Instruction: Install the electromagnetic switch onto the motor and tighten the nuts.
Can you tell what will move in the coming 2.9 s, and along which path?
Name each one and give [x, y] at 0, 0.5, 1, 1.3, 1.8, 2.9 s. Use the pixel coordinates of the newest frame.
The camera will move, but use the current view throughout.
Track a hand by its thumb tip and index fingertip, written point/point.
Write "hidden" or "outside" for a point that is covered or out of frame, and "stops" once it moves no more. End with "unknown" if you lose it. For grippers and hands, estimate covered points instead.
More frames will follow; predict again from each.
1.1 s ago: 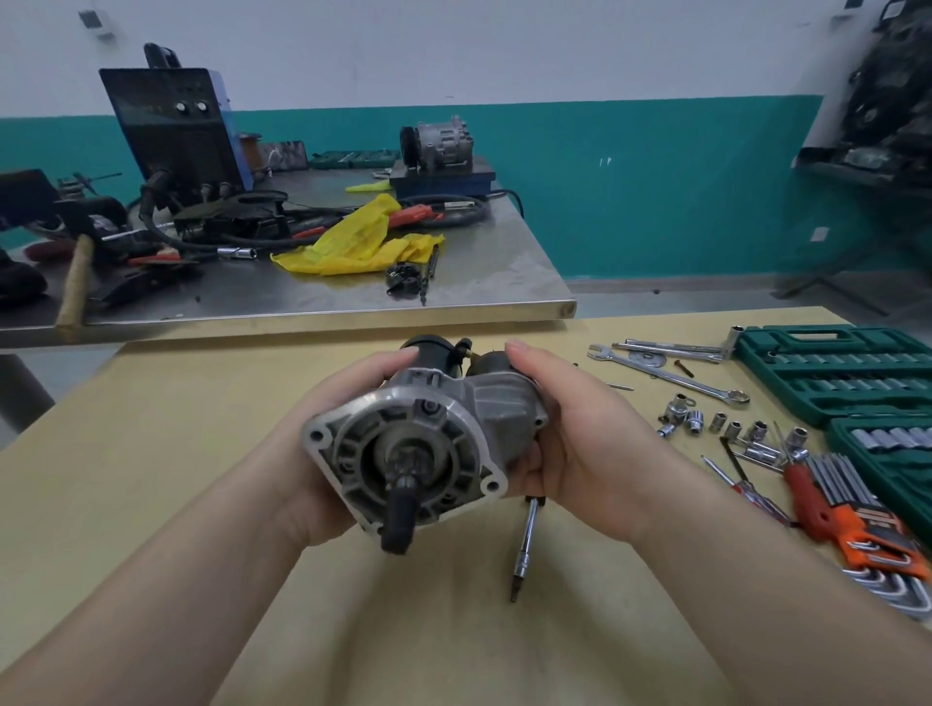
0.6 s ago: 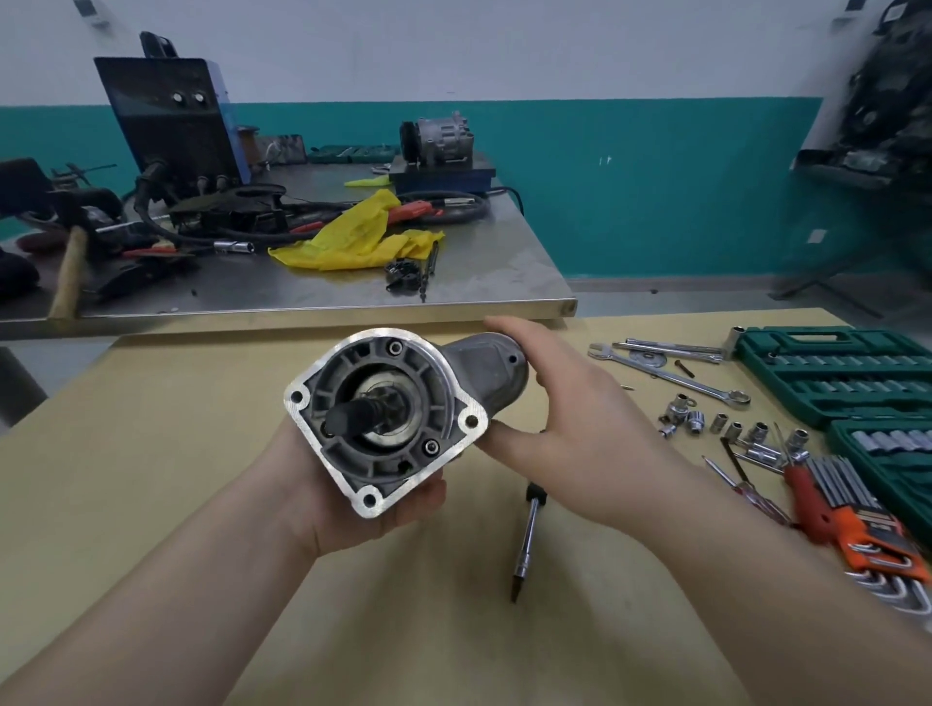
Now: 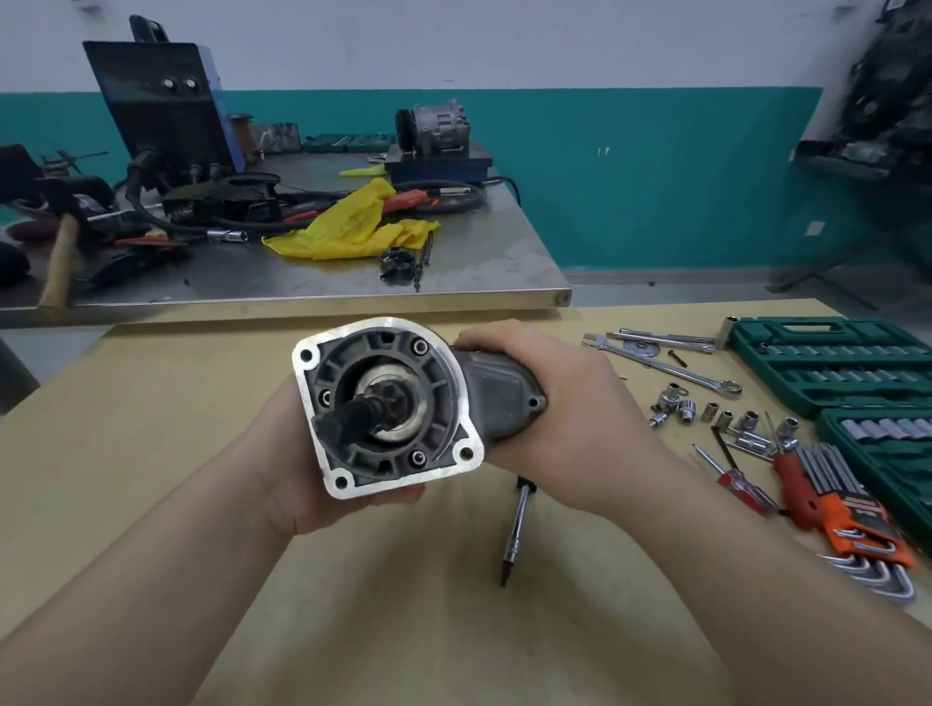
starter motor with solenoid switch: [415, 405] [477, 361] [430, 402] [431, 398] [461, 396] [441, 422]
left hand: [405, 424]/[417, 404] [432, 356]/[439, 340] [409, 332]/[436, 375] [422, 334]/[474, 396] [444, 348]/[487, 384] [441, 415]/[449, 441]
right hand: [453, 439]/[455, 359] [494, 379]/[489, 346] [502, 342]/[448, 356] [515, 299]/[449, 345] [526, 335]/[460, 366] [482, 396]/[476, 414]

